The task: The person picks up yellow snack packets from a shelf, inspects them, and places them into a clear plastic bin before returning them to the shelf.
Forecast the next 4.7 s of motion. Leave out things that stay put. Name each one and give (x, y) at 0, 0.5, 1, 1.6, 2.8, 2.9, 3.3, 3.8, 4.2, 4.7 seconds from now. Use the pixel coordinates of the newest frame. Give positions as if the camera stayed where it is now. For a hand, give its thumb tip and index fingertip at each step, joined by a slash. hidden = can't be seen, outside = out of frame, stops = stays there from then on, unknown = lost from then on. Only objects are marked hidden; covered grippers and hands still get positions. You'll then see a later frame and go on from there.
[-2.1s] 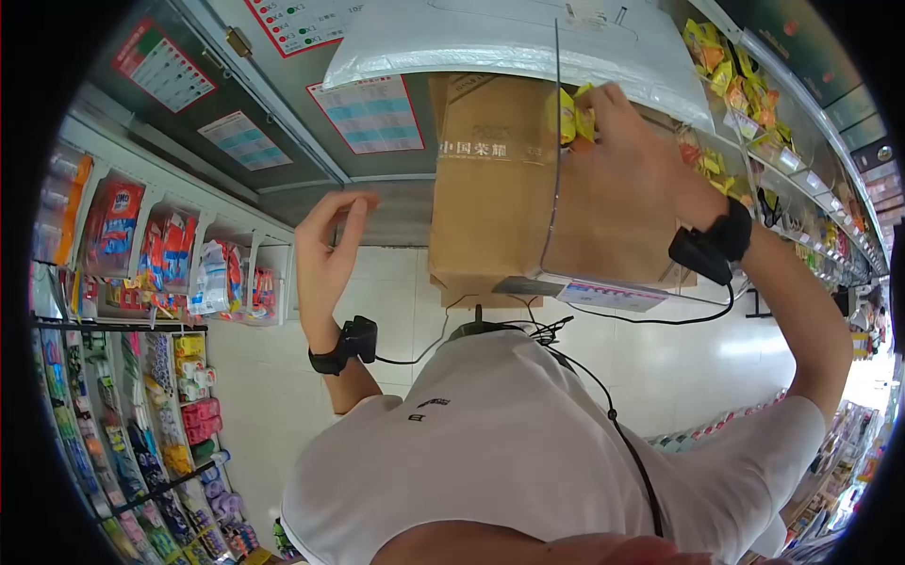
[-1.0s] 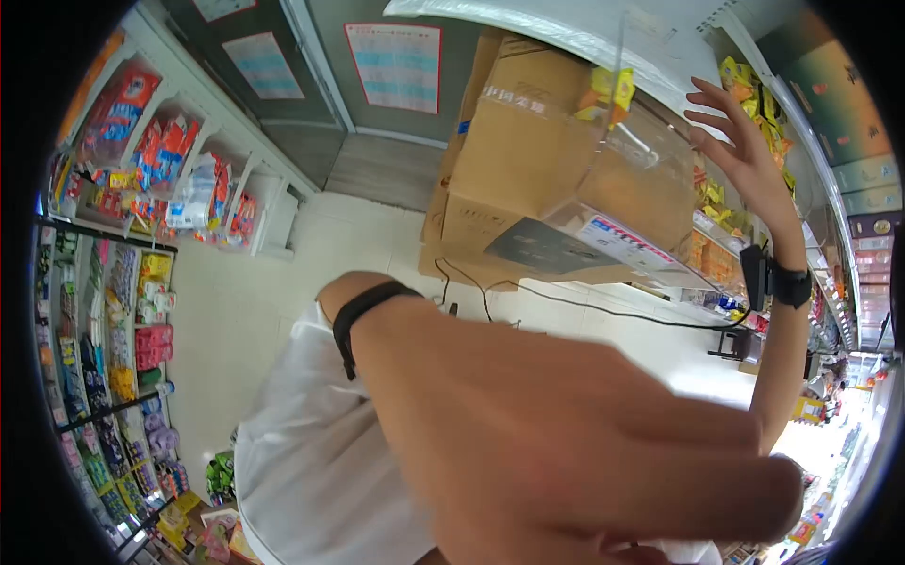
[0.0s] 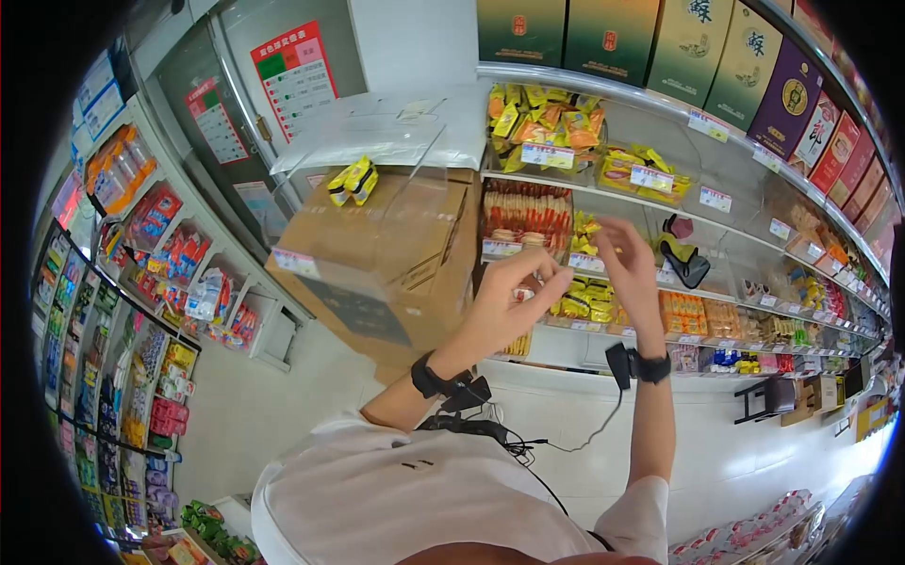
yellow and orange snack packet: hidden (501, 116) (509, 118) (590, 138) (296, 281) (293, 276) (313, 216) (299, 193) (316, 191) (402, 185)
yellow and orange snack packet: hidden (577, 127) (594, 139) (618, 141) (352, 256) (351, 242) (335, 199) (292, 185) (298, 195) (393, 183)
left hand: (563, 278)/(553, 290) (519, 168)/(511, 156) (511, 131)/(496, 117) (591, 150)/(577, 142) (297, 330)/(282, 263) (308, 330)/(273, 256) (321, 261)/(280, 204) (287, 233)/(267, 183) (291, 245)/(277, 191) (263, 270)/(258, 237)
right hand: (600, 241)/(600, 221) (586, 135)/(604, 138) (606, 136)/(609, 145) (619, 167)/(629, 157) (352, 314)/(393, 256) (348, 294)/(400, 223) (329, 250)/(352, 201) (257, 224)/(314, 184) (282, 212)/(313, 171) (367, 186)/(404, 162)

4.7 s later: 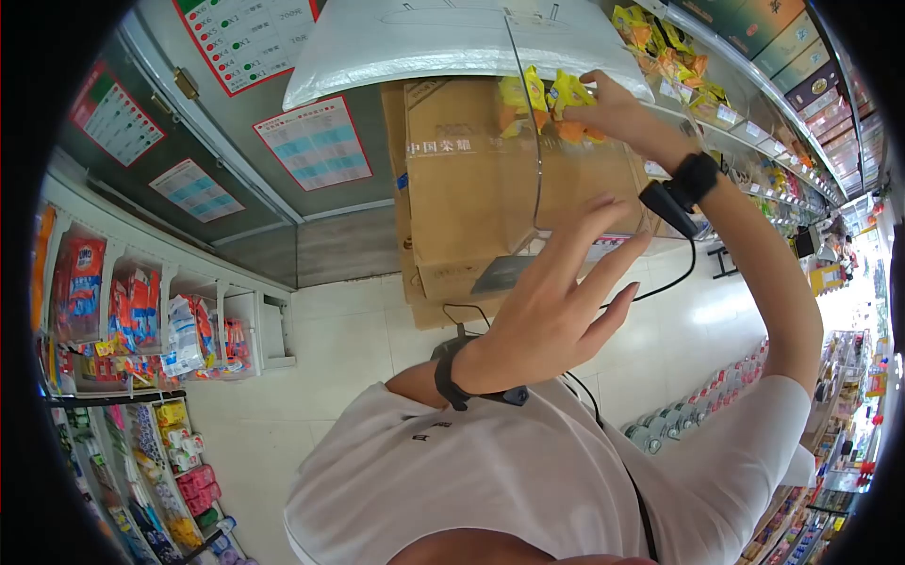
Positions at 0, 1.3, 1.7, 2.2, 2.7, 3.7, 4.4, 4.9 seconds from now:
yellow and orange snack packet: (568, 107) (537, 105) (551, 106) stops
yellow and orange snack packet: hidden hidden hidden hidden hidden (669, 43) (742, 105) (747, 109)
yellow and orange snack packet: hidden hidden hidden hidden hidden (722, 92) (745, 109) (756, 112)
left hand: (624, 287)/(645, 239) (575, 284)/(598, 254) (648, 320)/(662, 311) (752, 279)/(749, 283) (731, 140)/(728, 130) (677, 45)/(663, 34) (743, 105)/(739, 96) (752, 118)/(740, 102)
right hand: (562, 112)/(584, 83) (525, 126)/(517, 118) (675, 50)/(631, 28) (779, 314)/(775, 308) (752, 255)/(749, 251) (724, 95)/(723, 83) (757, 110)/(750, 93) (750, 128)/(763, 110)

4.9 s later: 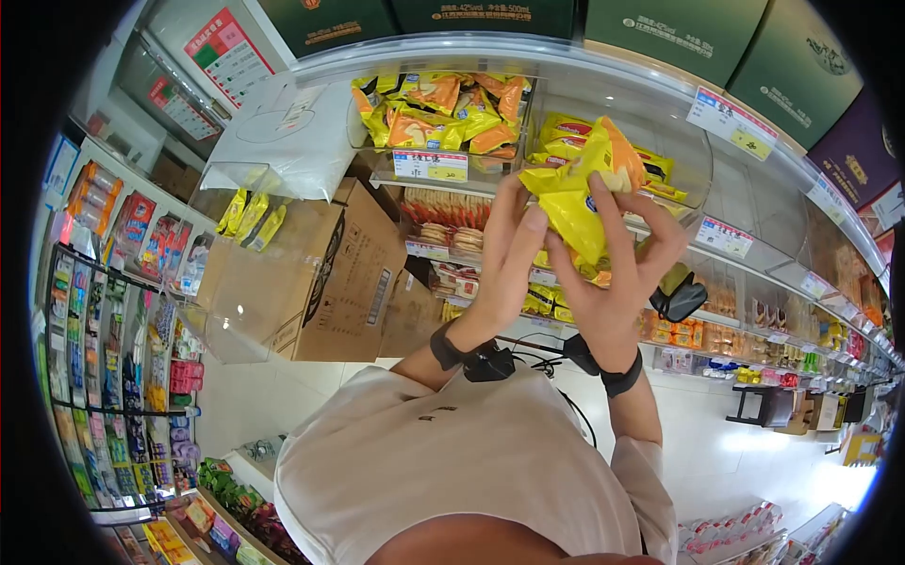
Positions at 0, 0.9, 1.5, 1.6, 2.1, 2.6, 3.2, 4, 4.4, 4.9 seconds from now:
yellow and orange snack packet: (554, 184) (444, 195) (455, 197) (459, 208) (454, 373) (302, 465) (148, 382) (132, 324) (223, 224) (241, 231)
yellow and orange snack packet: (594, 191) (464, 198) (466, 216) (470, 225) (466, 391) (316, 477) (154, 396) (139, 330) (233, 225) (251, 225)
yellow and orange snack packet: hidden (608, 146) (613, 157) (634, 183) (499, 429) (345, 504) (162, 415) (141, 351) (226, 231) (275, 211)
left hand: (543, 209)/(546, 168) (431, 206)/(427, 175) (447, 214)/(449, 187) (455, 226)/(459, 202) (453, 399)/(474, 355) (316, 487)/(305, 446) (145, 406)/(158, 361) (140, 369)/(143, 309) (161, 342)/(157, 325) (160, 324)/(156, 318)
right hand: (556, 235)/(593, 181) (592, 154)/(601, 140) (635, 183)/(645, 149) (646, 219)/(656, 186) (539, 449)/(513, 447) (372, 510)/(360, 508) (168, 425)/(150, 398) (149, 370)/(132, 312) (220, 245)/(234, 197) (269, 218)/(289, 191)

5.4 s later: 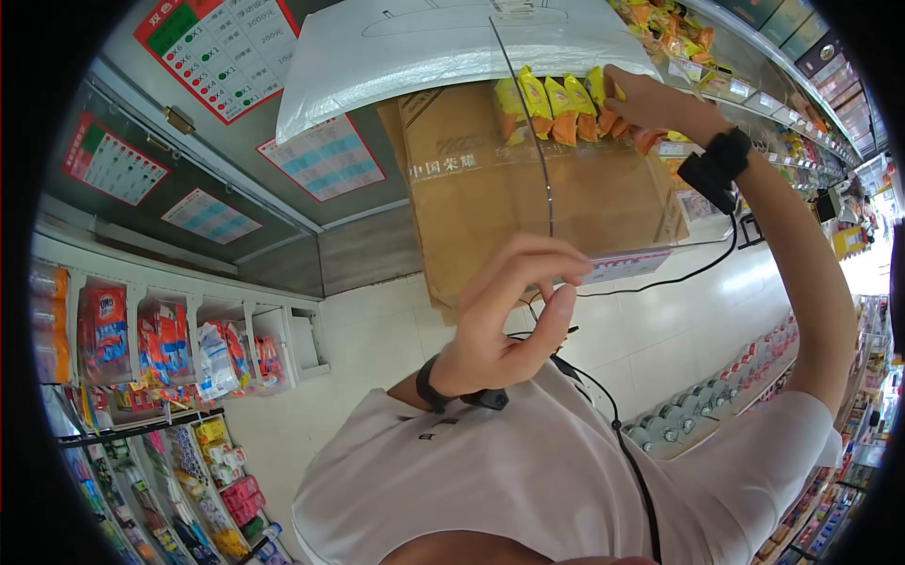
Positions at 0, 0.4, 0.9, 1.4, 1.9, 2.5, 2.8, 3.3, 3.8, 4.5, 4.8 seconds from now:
yellow and orange snack packet: hidden hidden hidden hidden hidden hidden hidden hidden (684, 47) (683, 44) (732, 54)
left hand: (558, 292)/(577, 269) (553, 299)/(576, 280) (567, 315)/(591, 297) (570, 327)/(596, 316) (578, 329)/(602, 321) (681, 360)/(687, 353) (772, 324)/(776, 320) (773, 178)/(788, 157) (687, 51)/(674, 36) (690, 50)/(675, 30) (728, 65)/(737, 41)
right hand: (600, 102)/(610, 95) (644, 106)/(657, 111) (578, 92)/(576, 92) (568, 122)/(582, 131) (541, 108)/(550, 115) (801, 301)/(791, 279) (784, 328)/(777, 322) (785, 292)/(779, 290) (767, 183)/(762, 179) (746, 83)/(744, 76) (734, 72)/(738, 44)

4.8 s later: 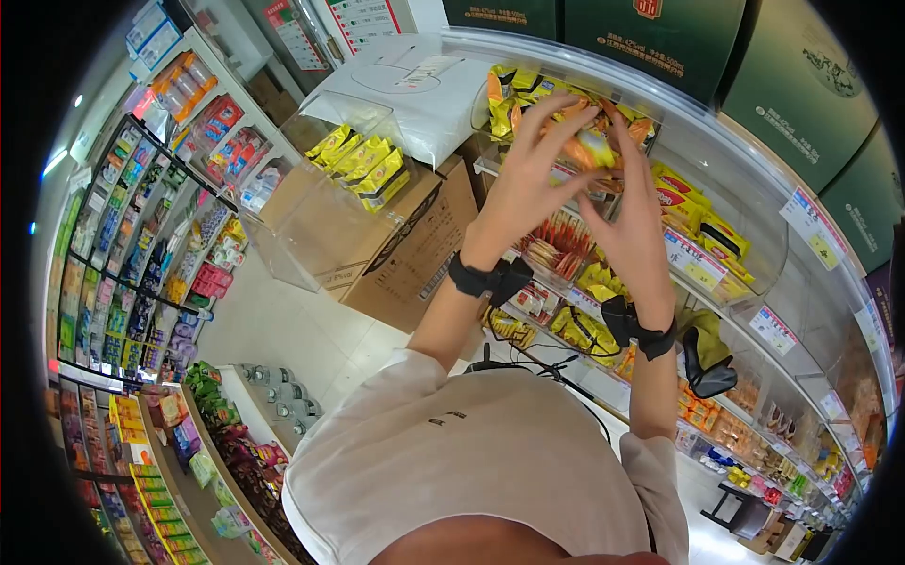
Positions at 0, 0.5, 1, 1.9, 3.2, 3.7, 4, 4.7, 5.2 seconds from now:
yellow and orange snack packet: (583, 144) (536, 174) (445, 182) (459, 176) (454, 203) (441, 222) (436, 219) (427, 221) (424, 233)
yellow and orange snack packet: hidden hidden (544, 98) (460, 188) (466, 204) (452, 221) (445, 219) (433, 220) (433, 233)
yellow and orange snack packet: hidden hidden hidden hidden (497, 202) (482, 225) (476, 221) (460, 225) (462, 232)
yellow and orange snack packet: hidden hidden hidden hidden (636, 121) (636, 121) (638, 117) (639, 120) (655, 172)
left hand: (594, 174)/(592, 113) (531, 220)/(505, 159) (427, 188)/(441, 175) (468, 193)/(476, 183) (486, 224)/(503, 200) (475, 244)/(478, 216) (470, 243)/(476, 210) (452, 243)/(468, 215) (450, 250)/(469, 234)
right hand: (589, 185)/(613, 125) (527, 194)/(540, 165) (542, 110)/(565, 77) (507, 196)/(508, 149) (526, 230)/(518, 193) (613, 127)/(602, 94) (624, 140)/(619, 112) (604, 127)/(619, 110) (630, 213)/(649, 191)

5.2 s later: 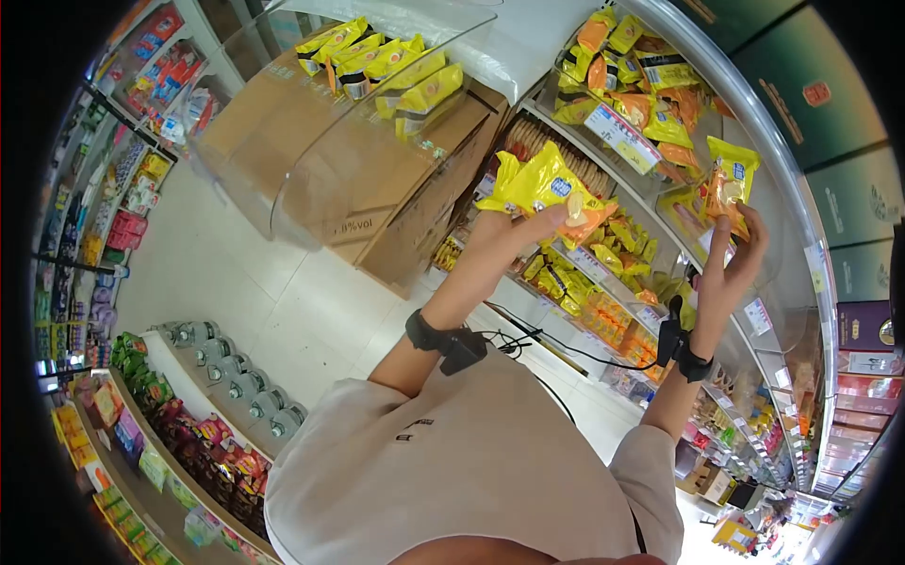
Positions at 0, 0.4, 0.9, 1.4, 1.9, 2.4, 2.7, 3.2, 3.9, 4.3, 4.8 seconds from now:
yellow and orange snack packet: (509, 184) (585, 285) (491, 373) (132, 325) (103, 162) (144, 85) (146, 56) (243, 54) (231, 84) stops
yellow and orange snack packet: (529, 188) (607, 284) (511, 386) (140, 353) (111, 190) (134, 128) (149, 74) (254, 65) (244, 87) stops
yellow and orange snack packet: (560, 192) (626, 287) (529, 395) (153, 377) (120, 219) (132, 177) (160, 95) (269, 78) (282, 86) stops
yellow and orange snack packet: (730, 184) (646, 286) (550, 390) (213, 409) (161, 247) (136, 229) (166, 127) (297, 99) (280, 107) stops
left hand: (560, 215)/(559, 194) (629, 321)/(623, 265) (518, 436)/(507, 344) (183, 394)/(169, 326) (153, 281)/(131, 203) (110, 202)/(123, 109) (119, 102)/(159, 67) (148, 70)/(173, 44) (150, 191)/(153, 168) (246, 140)/(257, 136) (236, 125)/(258, 109)
right hand: (722, 220)/(739, 208) (653, 331)/(677, 306) (570, 447)/(574, 392) (193, 469)/(144, 399) (100, 301)/(121, 187) (117, 186)/(192, 118) (122, 141)/(199, 90) (220, 81)/(308, 65) (210, 121)/(272, 59) (175, 237)/(172, 165) (209, 152)/(231, 118)

